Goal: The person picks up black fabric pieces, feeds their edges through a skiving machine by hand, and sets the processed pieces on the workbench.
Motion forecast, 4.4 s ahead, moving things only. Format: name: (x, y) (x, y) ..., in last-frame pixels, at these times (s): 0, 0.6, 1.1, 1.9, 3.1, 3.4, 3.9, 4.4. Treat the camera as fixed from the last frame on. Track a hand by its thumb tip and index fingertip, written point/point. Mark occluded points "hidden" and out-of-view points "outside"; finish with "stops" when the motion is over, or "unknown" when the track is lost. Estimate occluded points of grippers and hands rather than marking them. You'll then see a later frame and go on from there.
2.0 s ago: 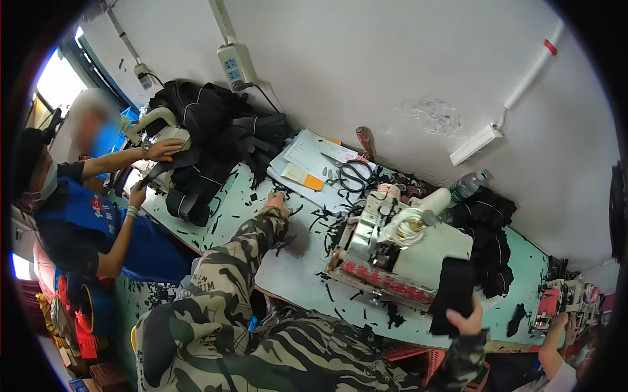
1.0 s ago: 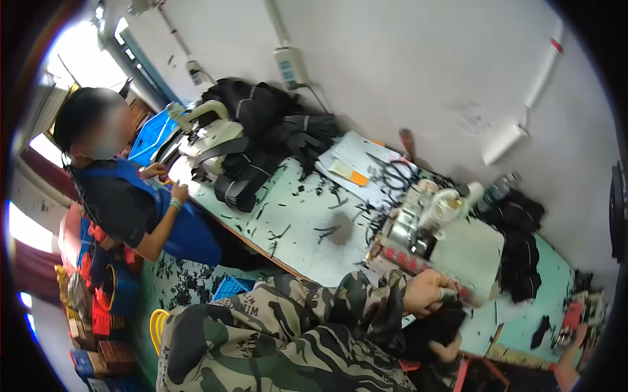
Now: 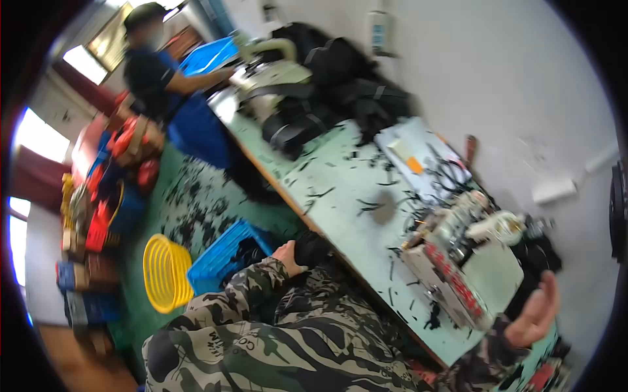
stack of black fabric pieces: (312, 251) (244, 244) hidden hidden hidden hidden hidden hidden
thick bundle of black fabric pieces: (284, 136) (284, 136) (285, 135) (407, 209) (389, 185) (400, 189) (397, 198) (416, 192)
white tie band: (280, 132) (280, 132) (285, 130) (411, 209) hidden hidden hidden hidden
left hand: (306, 268)/(295, 245) (248, 248)/(235, 236) (285, 133)/(283, 139) (393, 210)/(406, 194) (368, 190)/(384, 173) (370, 191)/(385, 175) (365, 195)/(384, 182) (397, 258)/(428, 254)
right hand: (538, 296)/(552, 277) (523, 207)/(517, 222) (524, 206)/(517, 217) (413, 224)/(396, 214) (381, 205)/(413, 182) (398, 203)/(420, 188) (528, 204)/(515, 212) (411, 287)/(439, 250)

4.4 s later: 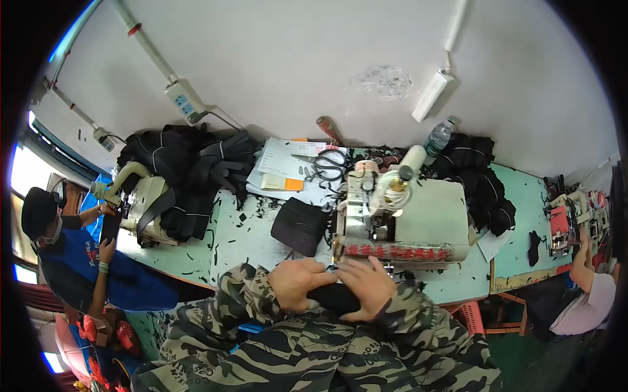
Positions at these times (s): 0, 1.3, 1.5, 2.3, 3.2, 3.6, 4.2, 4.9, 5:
stack of black fabric pieces: (335, 297) (356, 272) (353, 270) (361, 264) (367, 262) stops
left hand: (313, 300)/(334, 277) (357, 239)/(356, 237) (356, 234)/(355, 231) (358, 227)/(360, 223) (361, 227)/(367, 223) (371, 227)/(375, 219) (358, 229)/(361, 229) (358, 231)/(357, 228) (359, 228)/(362, 225)
right hand: (345, 311)/(340, 268) (371, 283)/(361, 274) (368, 298)/(361, 272) (372, 268)/(364, 260) (377, 267)/(370, 259) (378, 268)/(373, 260) (375, 273)/(372, 261) stops

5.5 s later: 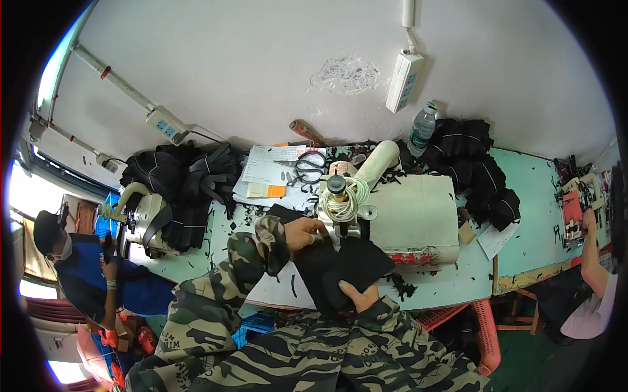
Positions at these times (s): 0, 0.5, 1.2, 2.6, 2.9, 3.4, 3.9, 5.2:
stack of black fabric pieces: (342, 272) (344, 271) (347, 270) (353, 268) (358, 267) (346, 272) (348, 279) (353, 270)
left hand: (319, 240)/(330, 238) (325, 239)/(332, 239) (327, 238)/(329, 236) (328, 239)/(327, 237) (329, 248)/(324, 248) (312, 259)/(321, 235) (328, 269)/(338, 243) (327, 241)/(332, 238)
right hand: (342, 284)/(346, 266) (345, 283)/(345, 269) (347, 282)/(348, 269) (347, 280)/(349, 267) (352, 278)/(350, 266) (369, 283)/(358, 266) (369, 290)/(359, 269) (356, 285)/(358, 269)

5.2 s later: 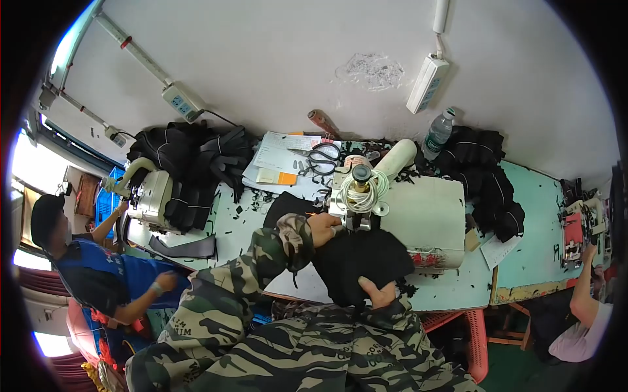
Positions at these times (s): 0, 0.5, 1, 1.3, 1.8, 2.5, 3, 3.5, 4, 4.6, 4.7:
stack of black fabric pieces: (361, 264) (361, 262) (359, 260) (359, 264) (363, 265) (361, 263) (363, 264) (376, 265) (445, 254) (445, 226) (446, 231)
left hand: (338, 232)/(342, 230) (342, 234)/(344, 236) (344, 227)/(346, 223) (339, 231)/(344, 227) (336, 234)/(342, 235) (341, 232)/(344, 229) (340, 230)/(338, 229) (360, 251)/(351, 242) (436, 274)/(455, 268) (436, 216)/(424, 197) (443, 217)/(435, 202)
right hand: (364, 279)/(367, 263) (363, 278)/(364, 263) (363, 272)/(361, 260) (362, 281)/(362, 265) (361, 283)/(364, 265) (360, 279)/(362, 264) (358, 281)/(358, 265) (372, 287)/(373, 262) (439, 265)/(458, 229) (451, 243)/(471, 212) (452, 248)/(470, 216)

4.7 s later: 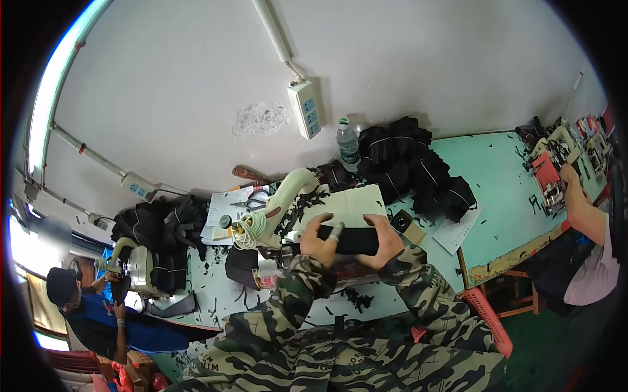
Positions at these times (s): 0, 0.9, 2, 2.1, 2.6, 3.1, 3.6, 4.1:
stack of black fabric pieces: (349, 240) (269, 304) (275, 293) (278, 293) (281, 292) (282, 292) (284, 288) (287, 285)
left hand: (341, 228)/(331, 217) (260, 278)/(266, 274) (263, 271)/(272, 269) (263, 273)/(271, 271) (261, 273)/(270, 269) (261, 276)/(270, 271) (268, 265)/(273, 261) (269, 264)/(272, 260)
right hand: (362, 254)/(369, 218) (283, 306)/(283, 303) (287, 302)/(288, 293) (284, 299)/(286, 290) (287, 301)/(289, 289) (287, 301)/(294, 286) (285, 298)/(293, 282) (287, 296)/(294, 280)

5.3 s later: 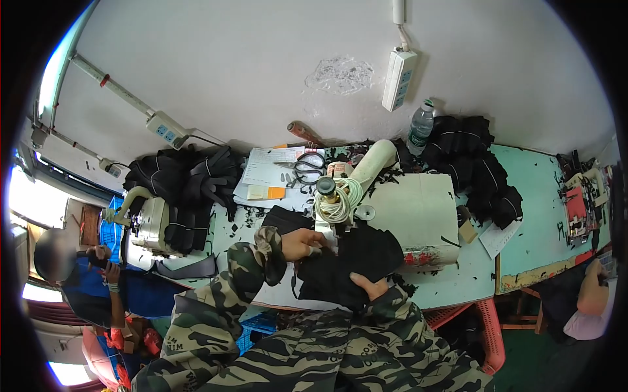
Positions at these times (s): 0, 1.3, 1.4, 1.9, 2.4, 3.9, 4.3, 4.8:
stack of black fabric pieces: (351, 265) (355, 259) (354, 259) (367, 257) (417, 216) hidden (401, 223) (401, 223)
small stack of black fabric pieces: hidden hidden hidden (308, 276) (327, 281) (318, 265) (321, 273) (323, 294)
left hand: (325, 249)/(331, 248) (322, 242)/(323, 240) (330, 241)/(327, 243) (311, 281)/(318, 268) (329, 283)/(336, 264) (320, 263)/(324, 246) (312, 275)/(308, 233) (318, 273)/(334, 253)
right hand: (353, 277)/(354, 261) (357, 268)/(358, 253) (356, 270)/(355, 256) (358, 278)/(354, 259) (426, 242)/(443, 212) (306, 178)/(312, 183) (331, 293)/(324, 283) (326, 306)/(324, 292)

